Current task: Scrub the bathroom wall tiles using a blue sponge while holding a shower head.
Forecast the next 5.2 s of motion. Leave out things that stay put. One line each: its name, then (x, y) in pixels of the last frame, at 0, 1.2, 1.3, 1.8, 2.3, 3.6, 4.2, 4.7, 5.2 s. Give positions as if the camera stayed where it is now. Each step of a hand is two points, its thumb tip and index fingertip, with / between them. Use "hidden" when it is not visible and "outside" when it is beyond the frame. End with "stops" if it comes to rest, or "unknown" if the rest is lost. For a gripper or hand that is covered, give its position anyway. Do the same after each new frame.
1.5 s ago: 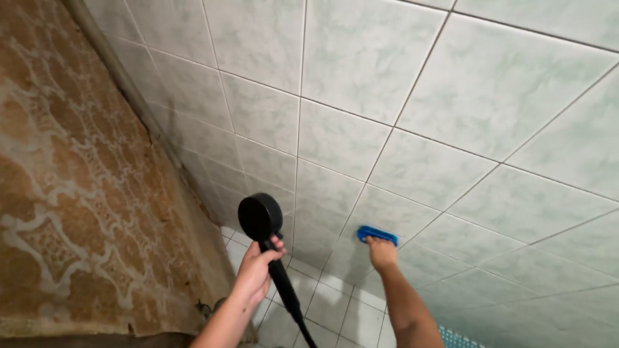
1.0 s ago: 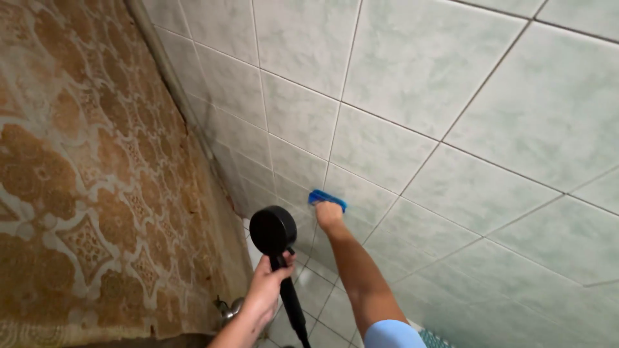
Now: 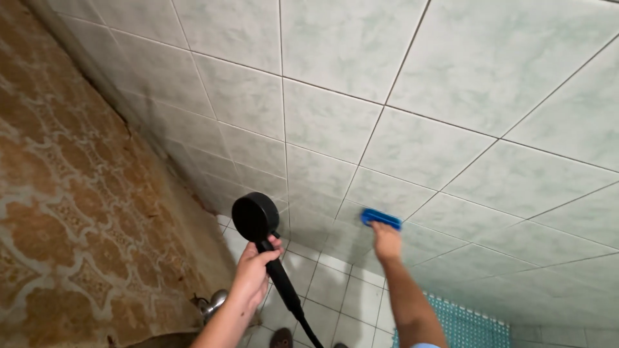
blue scrubbing sponge: (381, 219) (372, 184) (381, 179) (393, 188) (306, 158) (307, 174) (293, 161) (255, 138) (296, 156)
black handheld shower head: (261, 233) (322, 233) (317, 229) (269, 223) (258, 228) (229, 218) (223, 214) stops
left hand: (276, 253)/(272, 239) (328, 261)/(329, 245) (325, 256)/(325, 241) (288, 243)/(281, 230) (276, 248)/(270, 234) (245, 222)/(243, 221) (241, 219)/(238, 218) stops
right hand: (378, 230)/(372, 223) (373, 202)/(364, 189) (378, 197)/(371, 185) (388, 205)/(382, 190) (301, 173)/(290, 161) (303, 189)/(293, 177) (291, 176)/(280, 161) (251, 149)/(242, 137) (292, 170)/(282, 154)

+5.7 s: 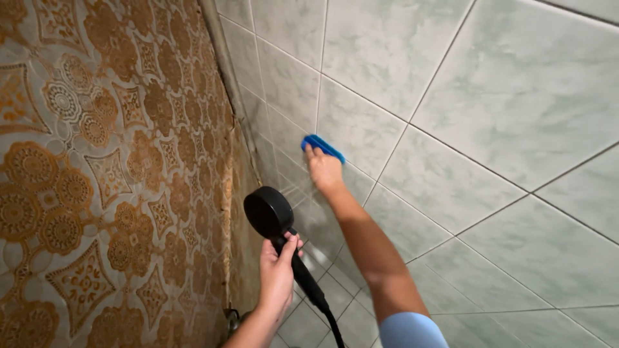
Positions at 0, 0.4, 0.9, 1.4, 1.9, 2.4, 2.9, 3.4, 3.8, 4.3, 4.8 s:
blue scrubbing sponge: (323, 149) (345, 96) (322, 145) (418, 130) (347, 115) (408, 134) (321, 100) (357, 115) (410, 159) (479, 203) (454, 259)
black handheld shower head: (276, 229) (270, 229) (270, 230) (271, 225) (273, 239) (260, 240) (245, 252) (261, 239) (308, 257) (310, 262) (322, 283)
left hand: (293, 237)/(290, 236) (287, 238)/(285, 235) (288, 237)/(283, 234) (291, 231)/(286, 228) (293, 256)/(288, 240) (283, 258)/(275, 239) (268, 267)/(260, 253) (285, 254)/(277, 238) (332, 274)/(323, 256) (332, 273)/(324, 267) (342, 296)/(334, 289)
right hand: (313, 158)/(308, 144) (335, 111)/(325, 88) (310, 152)/(305, 143) (401, 143)/(388, 120) (335, 128)/(323, 110) (385, 143)/(384, 129) (309, 107)/(303, 90) (347, 129)/(339, 110) (398, 171)/(392, 156) (458, 217)/(451, 203) (441, 265)/(435, 261)

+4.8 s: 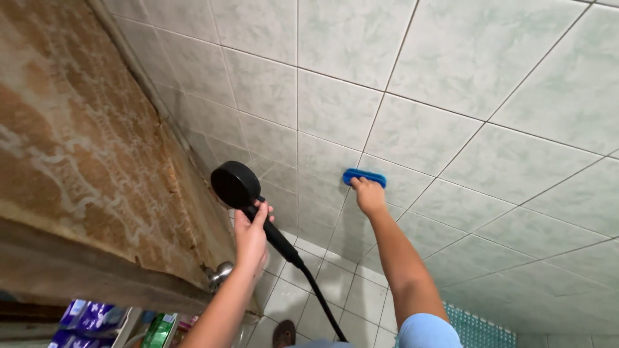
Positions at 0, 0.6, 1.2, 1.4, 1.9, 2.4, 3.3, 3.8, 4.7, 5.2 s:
blue scrubbing sponge: (365, 178) (364, 176) (367, 211) (345, 226) (345, 234) (342, 197) (305, 222) (287, 233) (285, 227) (284, 225)
black handheld shower head: (246, 199) (225, 220) (276, 224) (301, 225) (325, 229) (307, 208) (256, 209) (296, 206) (316, 211) (356, 177)
left hand: (263, 205)/(258, 203) (246, 220)/(239, 219) (294, 229)/(285, 222) (319, 234)/(308, 228) (345, 238)/(329, 228) (331, 217)/(312, 204) (284, 223)/(264, 208) (319, 227)/(296, 211) (321, 220)/(313, 221) (277, 213)/(279, 216)
right hand: (357, 185)/(352, 184) (363, 179)/(371, 173) (362, 239)/(357, 221) (340, 271)/(335, 235) (337, 259)/(337, 244) (328, 225)/(329, 212) (274, 237)/(274, 221) (306, 244)/(305, 231) (329, 254)/(324, 238) (362, 231)/(361, 217)

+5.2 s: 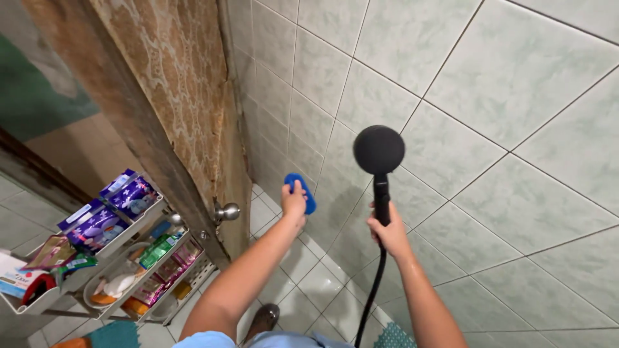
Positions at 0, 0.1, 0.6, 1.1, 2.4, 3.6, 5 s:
blue scrubbing sponge: (300, 193) (297, 194) (324, 153) (349, 112) outside (323, 46) (275, 22)
black handheld shower head: (380, 171) (392, 171) (400, 182) (438, 199) (438, 193) (378, 204) (386, 181)
left hand: (298, 181)/(298, 184) (297, 181)/(296, 184) (328, 143)/(325, 141) (356, 123)/(345, 99) outside (325, 45)/(315, 21) (279, 15)/(256, 8)
right hand: (368, 219)/(371, 208) (379, 216)/(378, 207) (384, 220)/(379, 204) (384, 209)/(391, 212) (386, 197)/(393, 202) (356, 220)/(361, 215) (355, 206)/(359, 202)

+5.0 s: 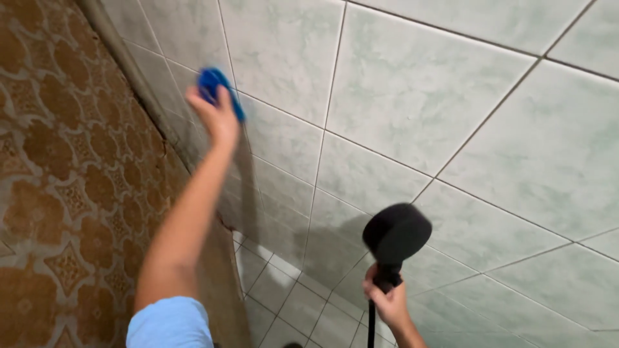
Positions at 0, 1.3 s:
blue scrubbing sponge: (221, 94) (212, 108)
black handheld shower head: (394, 246) (400, 260)
left hand: (223, 86)/(194, 83) (225, 108)/(190, 100)
right hand: (366, 286)/(370, 279) (356, 275)/(360, 276)

